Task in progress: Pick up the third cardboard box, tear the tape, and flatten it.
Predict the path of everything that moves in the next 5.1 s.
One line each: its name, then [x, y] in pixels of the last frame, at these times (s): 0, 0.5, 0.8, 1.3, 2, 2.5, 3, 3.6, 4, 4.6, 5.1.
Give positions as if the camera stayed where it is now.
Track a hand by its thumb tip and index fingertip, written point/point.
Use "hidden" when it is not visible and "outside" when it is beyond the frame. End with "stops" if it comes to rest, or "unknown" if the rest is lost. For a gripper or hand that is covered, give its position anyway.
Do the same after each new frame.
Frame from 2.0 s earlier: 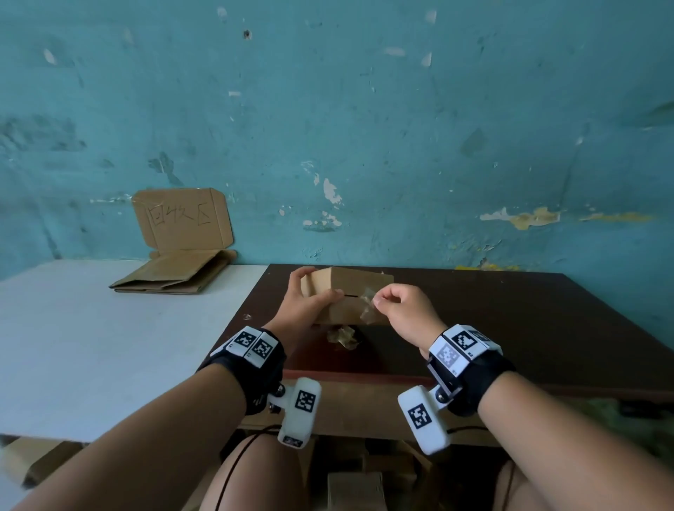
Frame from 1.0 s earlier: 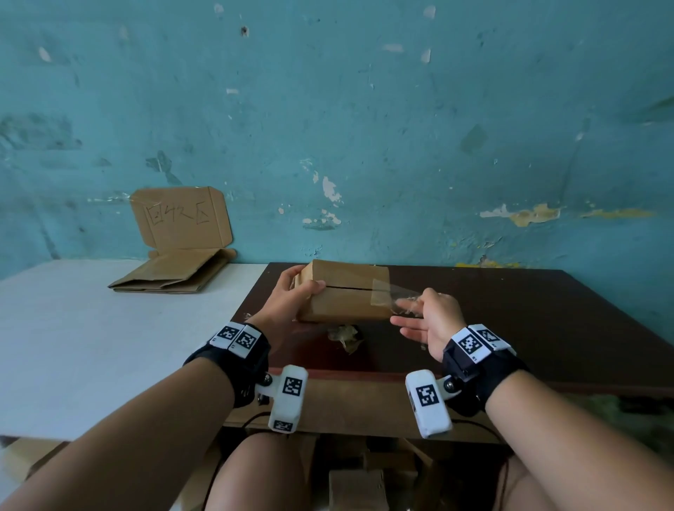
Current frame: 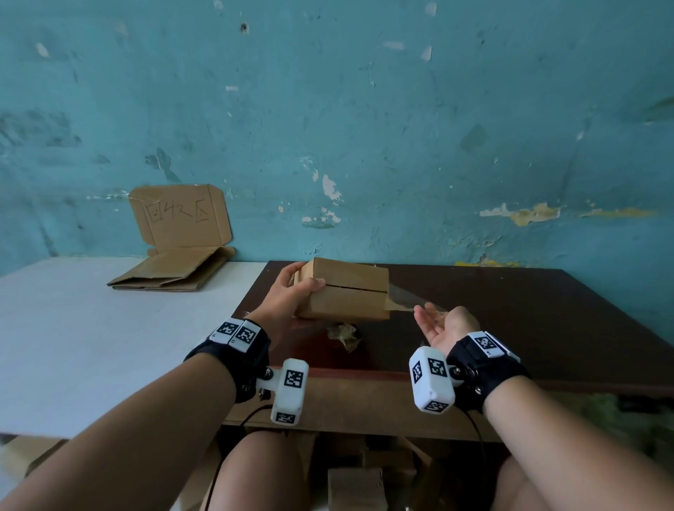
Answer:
small brown cardboard box: [343, 290] [328, 283] [330, 282] [349, 284] [364, 282] [371, 280] [366, 278] [370, 273] [359, 285] [367, 283] [370, 279]
strip of clear tape: [410, 301] [433, 301] [421, 325] [422, 329] stops
left hand: [324, 282]/[312, 265] [306, 275]/[295, 265] [309, 276]/[297, 265] [326, 277]/[314, 263] [332, 270]/[328, 260] [344, 284]/[337, 263] [323, 255]/[326, 253] [318, 262]/[326, 263] [346, 279]/[317, 267] [344, 276]/[336, 283] [323, 273]/[326, 284]
right hand: [448, 317]/[431, 309] [461, 323]/[454, 310] [427, 317]/[424, 329] [419, 300]/[418, 322] [396, 287]/[398, 273] [400, 284]/[410, 261] [425, 254]/[410, 269] [427, 261]/[417, 292] [373, 298]/[384, 279] [384, 287]/[396, 282] [411, 282]/[411, 250]

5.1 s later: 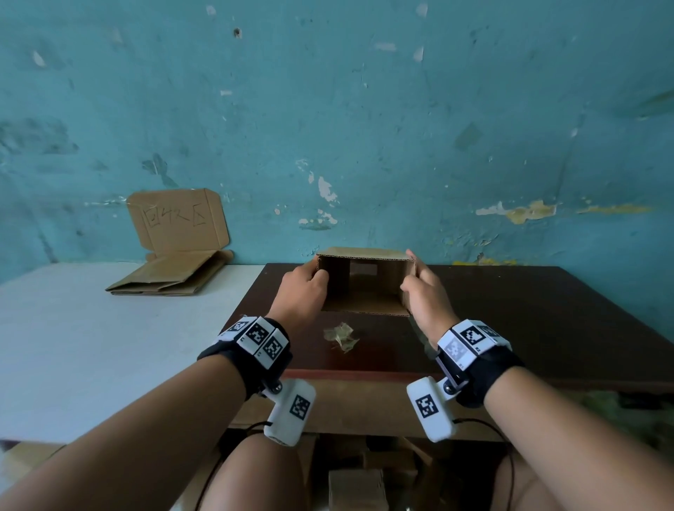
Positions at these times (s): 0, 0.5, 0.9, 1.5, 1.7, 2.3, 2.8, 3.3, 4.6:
left hand: [317, 275]/[320, 285] [314, 256]/[324, 269] [311, 289]/[329, 250] [339, 262]/[325, 263] [347, 279]/[322, 266] [362, 281]/[329, 276] [354, 286]/[335, 284] [328, 282]/[330, 294] [349, 272]/[324, 274]
right hand: [405, 282]/[405, 250] [421, 300]/[407, 273] [422, 266]/[407, 259] [410, 278]/[400, 270] [404, 291]/[392, 274] [374, 286]/[407, 276] [387, 277]/[401, 271] [405, 271]/[398, 274] [427, 258]/[421, 265]

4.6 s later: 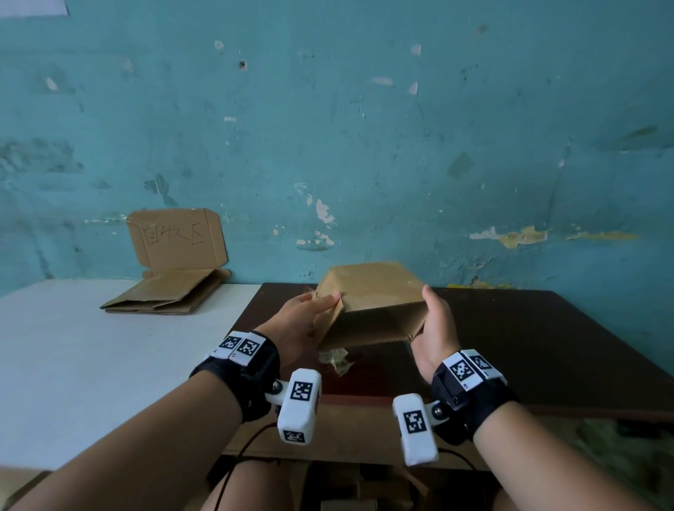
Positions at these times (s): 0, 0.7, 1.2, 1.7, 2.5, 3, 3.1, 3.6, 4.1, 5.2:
small brown cardboard box: [371, 302] [358, 306] [363, 319] [361, 326] [360, 335] [339, 314] [327, 311] [223, 284] [175, 275] [169, 291]
left hand: [345, 296]/[320, 296] [347, 298]/[334, 310] [324, 320]/[318, 314] [327, 327]/[315, 334] [324, 340]/[316, 347] [300, 317]/[290, 322] [288, 315]/[279, 319] [192, 283]/[177, 293] [142, 274]/[120, 288] [135, 295]/[115, 304]
right hand: [421, 282]/[415, 288] [393, 296]/[385, 298] [393, 341]/[399, 336] [395, 340]/[398, 334] [394, 345]/[395, 342] [373, 325]/[377, 322] [360, 320]/[363, 318] [264, 290]/[266, 288] [204, 280]/[211, 281] [190, 293]/[198, 295]

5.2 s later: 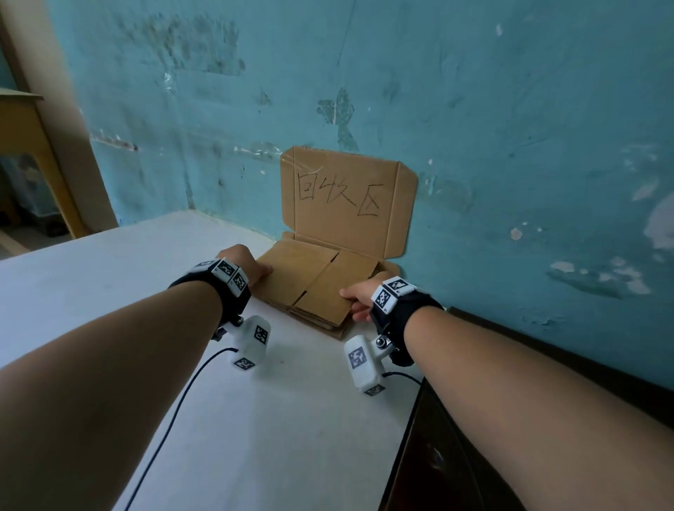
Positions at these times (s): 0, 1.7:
small brown cardboard box: [314, 277] [338, 282]
left hand: [271, 267]/[246, 274] [310, 269]/[303, 274]
right hand: [342, 293]/[353, 301] [364, 283]/[374, 283]

